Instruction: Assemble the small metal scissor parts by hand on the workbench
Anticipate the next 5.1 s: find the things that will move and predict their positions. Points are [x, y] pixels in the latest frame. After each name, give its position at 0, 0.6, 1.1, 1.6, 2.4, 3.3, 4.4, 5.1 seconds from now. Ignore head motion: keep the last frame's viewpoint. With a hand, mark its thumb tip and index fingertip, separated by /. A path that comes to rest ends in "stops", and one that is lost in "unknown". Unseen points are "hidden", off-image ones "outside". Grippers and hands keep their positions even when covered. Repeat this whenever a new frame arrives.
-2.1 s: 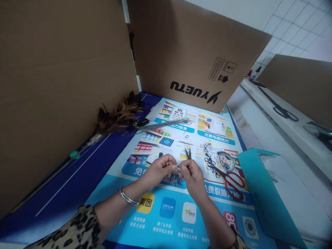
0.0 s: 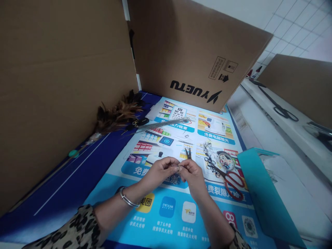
left hand: [179, 168]/[180, 166] [178, 167]/[177, 171] [177, 165]/[176, 168] [177, 168]/[176, 171] [175, 165]/[174, 170] [177, 168]/[176, 171] [179, 168]/[175, 174] [179, 171]/[177, 176]
right hand: [180, 168]/[181, 168] [180, 168]/[179, 168] [180, 166]/[180, 167] [180, 168]/[181, 168] [178, 172]/[173, 173] [182, 170]/[180, 170] [184, 170]/[179, 173] [183, 171]/[180, 174]

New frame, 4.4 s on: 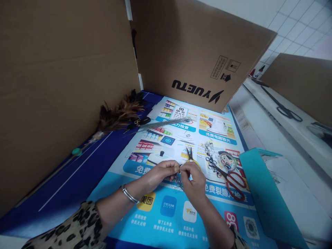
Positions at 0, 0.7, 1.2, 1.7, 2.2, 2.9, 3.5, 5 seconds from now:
left hand: [180, 167]/[177, 174] [180, 170]/[178, 175] [181, 171]/[178, 176] [181, 170]/[179, 174] [182, 173]/[177, 177] [182, 174]/[179, 177] [182, 171]/[176, 176] [179, 171]/[177, 175]
right hand: [185, 170]/[181, 172] [185, 170]/[181, 173] [184, 172]/[181, 174] [186, 169]/[185, 171] [182, 172]/[181, 174] [183, 172]/[183, 173] [184, 168]/[187, 169] [182, 168]/[179, 165]

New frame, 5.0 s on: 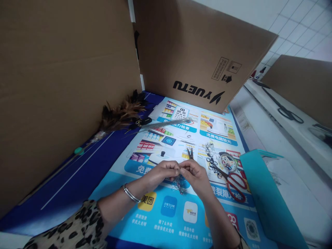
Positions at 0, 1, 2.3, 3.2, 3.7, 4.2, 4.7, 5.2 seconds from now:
left hand: [180, 172]/[178, 175] [180, 167]/[177, 172] [179, 165]/[178, 170] [178, 168]/[179, 171] stops
right hand: [183, 169]/[180, 166] [184, 167]/[183, 172] [184, 166]/[180, 168] [182, 170]/[181, 171] [183, 169]/[180, 171] [181, 169]/[181, 171] [183, 170]/[183, 172] [180, 171]/[180, 173]

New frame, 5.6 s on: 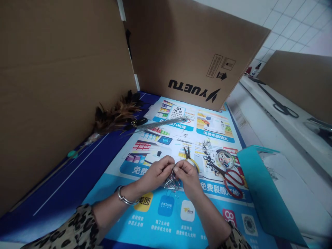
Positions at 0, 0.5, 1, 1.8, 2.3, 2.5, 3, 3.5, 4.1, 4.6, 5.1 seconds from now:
bunch of small metal parts: [172, 181] [172, 180] [173, 179] [173, 174] [171, 171] [171, 172] [168, 174] [171, 172] stops
left hand: [172, 166]/[174, 168] [173, 167]/[175, 169] [173, 168]/[176, 170] [172, 160]/[171, 164] [169, 156]/[169, 161] [171, 158]/[170, 163] [171, 158]/[170, 164] [171, 158]/[171, 163] [173, 161]/[173, 163] stops
right hand: [176, 168]/[176, 171] [177, 169]/[178, 172] [180, 169]/[180, 171] [180, 171]/[182, 173] [178, 173]/[179, 174] [176, 173]/[177, 175] [173, 175]/[173, 177] [181, 166]/[180, 168] [176, 168]/[174, 166] [176, 169]/[175, 170] [176, 168]/[176, 166]

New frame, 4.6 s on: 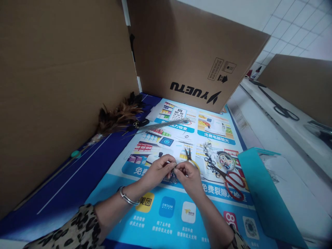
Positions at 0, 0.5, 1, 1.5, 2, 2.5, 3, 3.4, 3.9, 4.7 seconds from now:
bunch of small metal parts: [172, 176] [173, 175] [172, 176] [170, 172] [167, 165] [167, 168] [169, 171] [171, 180] stops
left hand: [176, 164]/[175, 166] [175, 163]/[175, 165] [176, 163]/[174, 167] [170, 157]/[170, 162] [162, 150]/[162, 154] [168, 155]/[169, 159] stops

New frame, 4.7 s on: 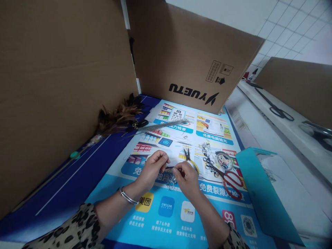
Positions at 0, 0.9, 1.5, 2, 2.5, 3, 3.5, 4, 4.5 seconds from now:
short black cord: [170, 167] [171, 167] [171, 167] [167, 166] [173, 167] [175, 168] [175, 169] [176, 171] hidden
left hand: [168, 156]/[169, 161] [171, 159]/[170, 164] [170, 158]/[169, 163] [167, 153]/[166, 157] [169, 170]/[169, 168] [170, 175]/[173, 173] [171, 171]/[172, 169] [173, 172]/[173, 169] [173, 171]/[174, 165]
right hand: [177, 169]/[175, 172] [171, 175]/[169, 177] [174, 172]/[173, 174] [174, 175]/[175, 169] [179, 170]/[178, 171] [180, 169]/[180, 170] [177, 171]/[177, 171] [176, 173]/[175, 171] [185, 167]/[181, 165]

